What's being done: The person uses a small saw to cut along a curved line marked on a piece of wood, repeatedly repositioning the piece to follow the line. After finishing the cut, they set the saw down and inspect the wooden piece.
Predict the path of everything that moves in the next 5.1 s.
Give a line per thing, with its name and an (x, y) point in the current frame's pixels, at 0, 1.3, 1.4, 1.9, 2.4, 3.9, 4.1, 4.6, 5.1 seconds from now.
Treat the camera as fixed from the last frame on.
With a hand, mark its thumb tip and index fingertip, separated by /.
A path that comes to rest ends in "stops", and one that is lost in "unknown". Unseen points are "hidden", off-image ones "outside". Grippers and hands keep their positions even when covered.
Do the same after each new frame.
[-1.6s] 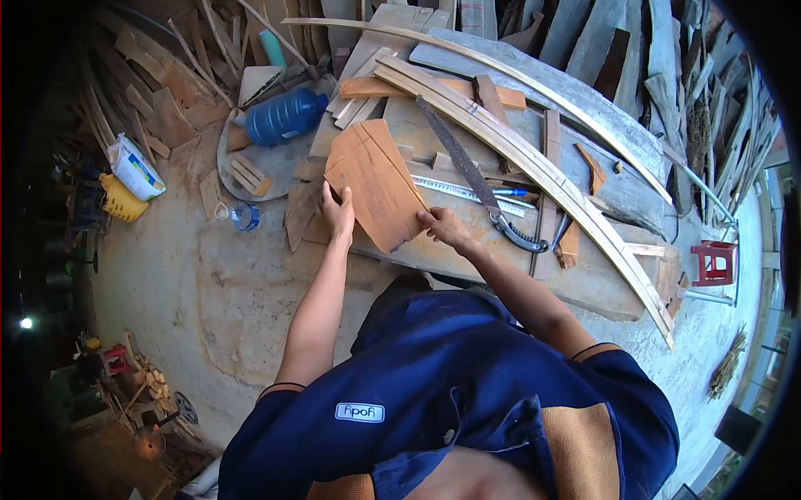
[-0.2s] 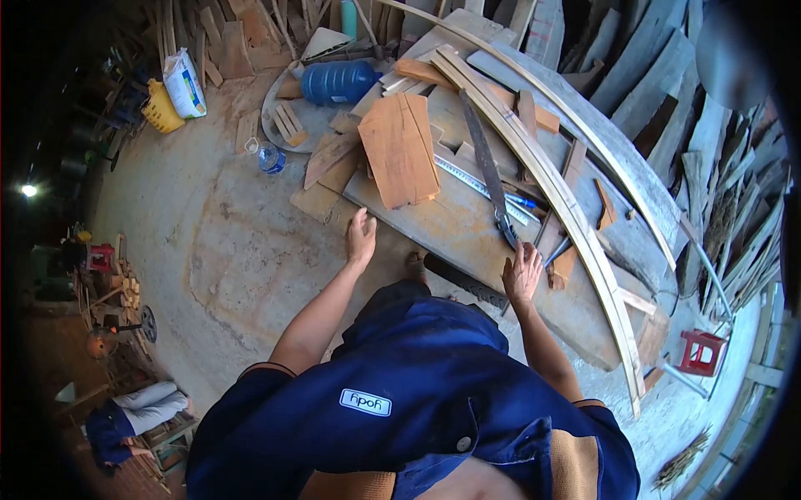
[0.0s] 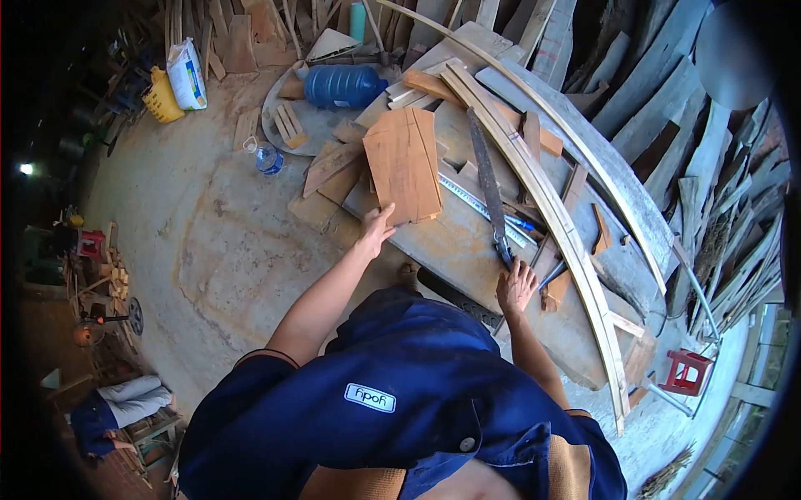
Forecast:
flat reddish-brown wooden board: (403, 165) (373, 175) (381, 175) (390, 175) (385, 172) (381, 178) (381, 181) stops
hand saw with blue-black handle: (492, 197) (492, 197) (493, 198) (489, 208) (474, 184) (430, 138) (432, 139) (415, 124) (416, 132)
left hand: (394, 204)/(388, 207) (371, 214)/(368, 208) (380, 210)/(379, 206) (386, 189)/(394, 195) (381, 185)/(388, 186) (359, 166)/(360, 177) (359, 171)/(360, 183) (356, 187)/(357, 193) (366, 174)/(363, 185)
right hand: (504, 275)/(518, 256) (506, 276)/(516, 260) (506, 276)/(516, 261) (498, 274)/(506, 276) (483, 248)/(492, 254) (420, 179)/(428, 184) (420, 176)/(428, 185) (418, 157)/(425, 168) (419, 171)/(426, 173)

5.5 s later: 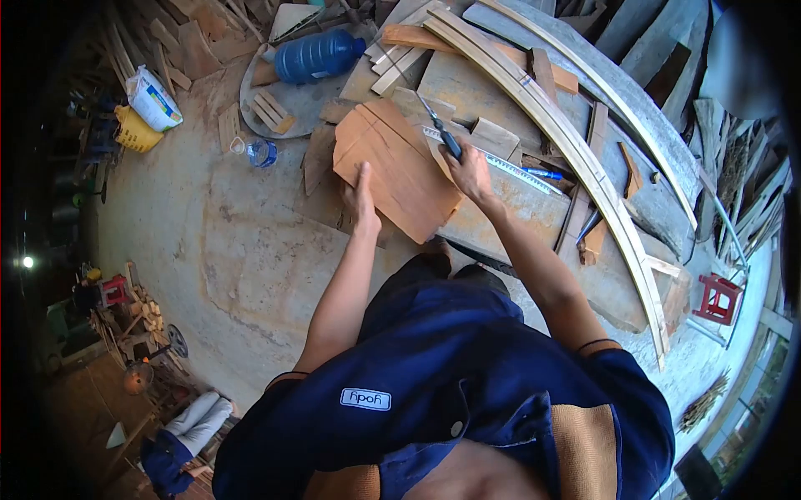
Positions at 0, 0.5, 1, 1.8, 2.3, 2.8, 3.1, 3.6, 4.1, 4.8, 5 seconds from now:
flat reddish-brown wooden board: (396, 170) (382, 141) stops
hand saw with blue-black handle: (419, 97) (483, 181) (467, 206) (461, 203) (457, 186) (486, 235) (416, 138) (446, 175) (421, 144) (422, 149) (477, 221)
left hand: (364, 163)/(362, 163) (348, 134)/(348, 138) (345, 135)/(317, 140) (401, 151)/(383, 133) (398, 147)/(378, 128) stops
right hand: (440, 149)/(452, 149) (506, 236)/(515, 239) (507, 266)/(514, 257) (494, 268)/(502, 259) (495, 252)/(501, 250) (514, 292)/(518, 293) (455, 195)/(463, 199) (482, 239)/(488, 240) (456, 199)/(464, 199) (461, 206)/(470, 207) (505, 272)/(508, 268)

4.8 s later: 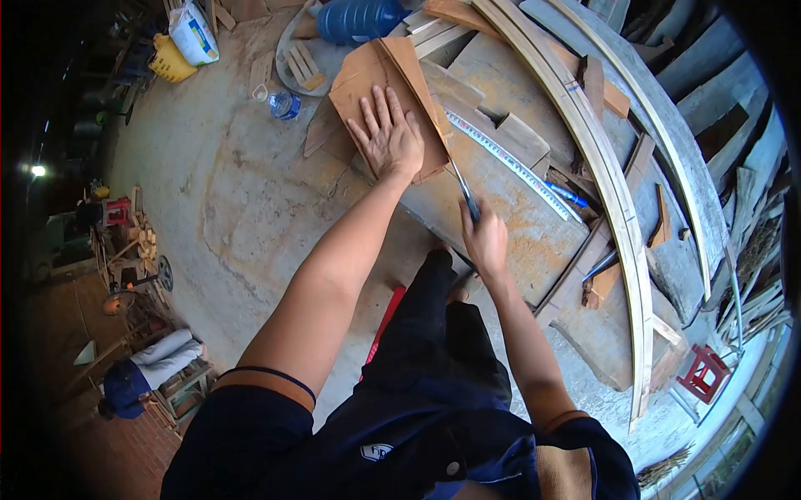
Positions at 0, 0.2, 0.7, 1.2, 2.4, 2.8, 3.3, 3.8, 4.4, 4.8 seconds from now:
hand saw with blue-black handle: (434, 131) (479, 228) (471, 207) (447, 156) (458, 178) (432, 120) (453, 162) (477, 227) (474, 220) (439, 137)
right hand: (463, 206)/(474, 211) (495, 293)/(500, 289) (489, 278)/(497, 277) (475, 233)/(484, 236) (480, 253)/(487, 252) (458, 188)/(468, 193) (479, 243)/(486, 247) (495, 296)/(499, 295) (490, 293)/(497, 292) (465, 209)/(474, 213)

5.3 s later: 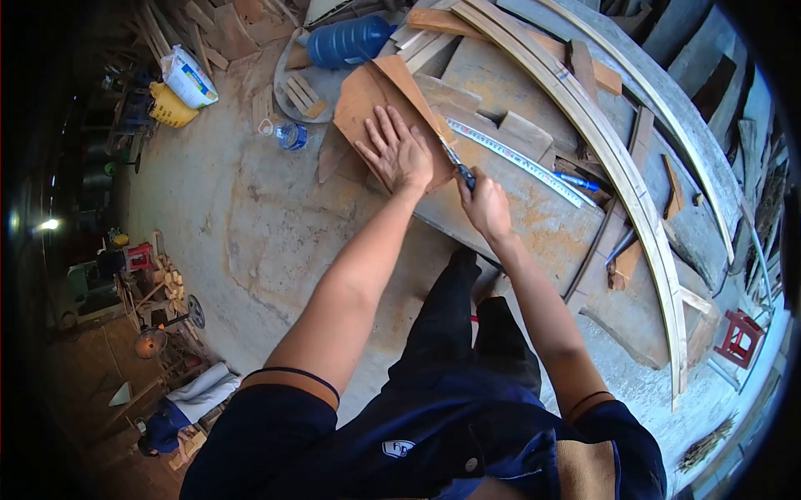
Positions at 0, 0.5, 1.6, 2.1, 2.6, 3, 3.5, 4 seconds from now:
hand saw with blue-black handle: (422, 115) (421, 117) (492, 214) (455, 157) (437, 135) (504, 238) (504, 239) (465, 172)
right hand: (460, 180)/(470, 183) (457, 180)/(469, 185) (516, 282)/(523, 285) (491, 232)/(500, 238) (475, 202)/(485, 205) (531, 315)/(535, 318) (529, 315)/(534, 315) (499, 247)/(507, 251)

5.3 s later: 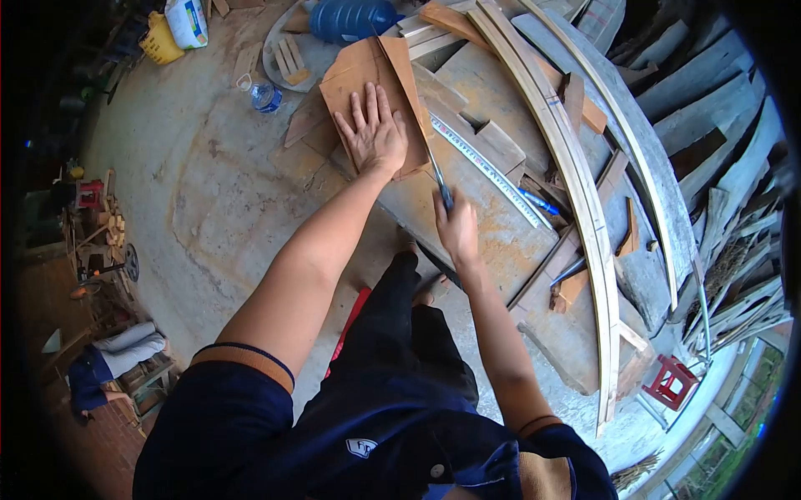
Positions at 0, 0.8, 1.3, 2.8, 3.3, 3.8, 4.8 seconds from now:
hand saw with blue-black handle: (419, 125) (447, 210) (422, 130) (453, 231) (454, 224) (413, 116) (438, 193)
right hand: (438, 194)/(447, 201) (460, 277)/(466, 280) (439, 199)/(448, 208) (465, 302)/(470, 298) (469, 293)/(474, 295) (430, 180)/(437, 185) (454, 268)/(462, 264)

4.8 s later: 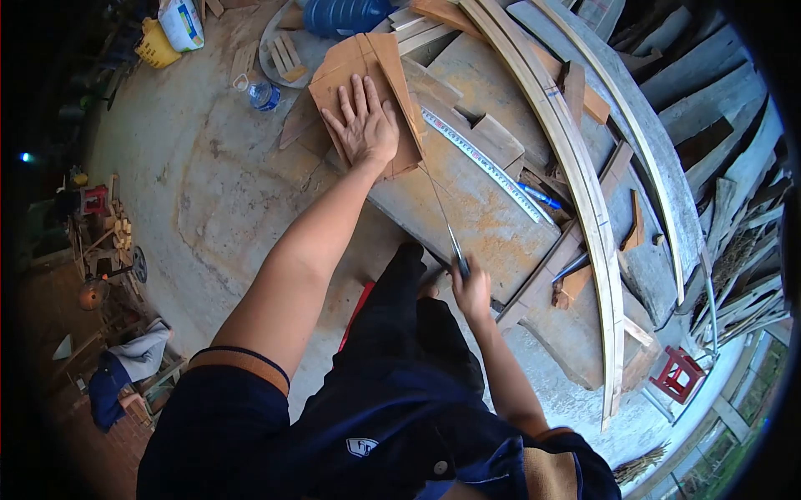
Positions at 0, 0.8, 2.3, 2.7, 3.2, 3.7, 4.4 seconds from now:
hand saw with blue-black handle: (434, 190) (441, 195) (421, 143) (409, 120) (414, 120) (430, 157) (450, 218)
right hand: (453, 267)/(460, 262) (462, 264)/(469, 265) (440, 215)/(448, 225) (431, 183)/(441, 192) (428, 184)/(439, 197) (447, 236)/(455, 243) (464, 289)/(470, 293)

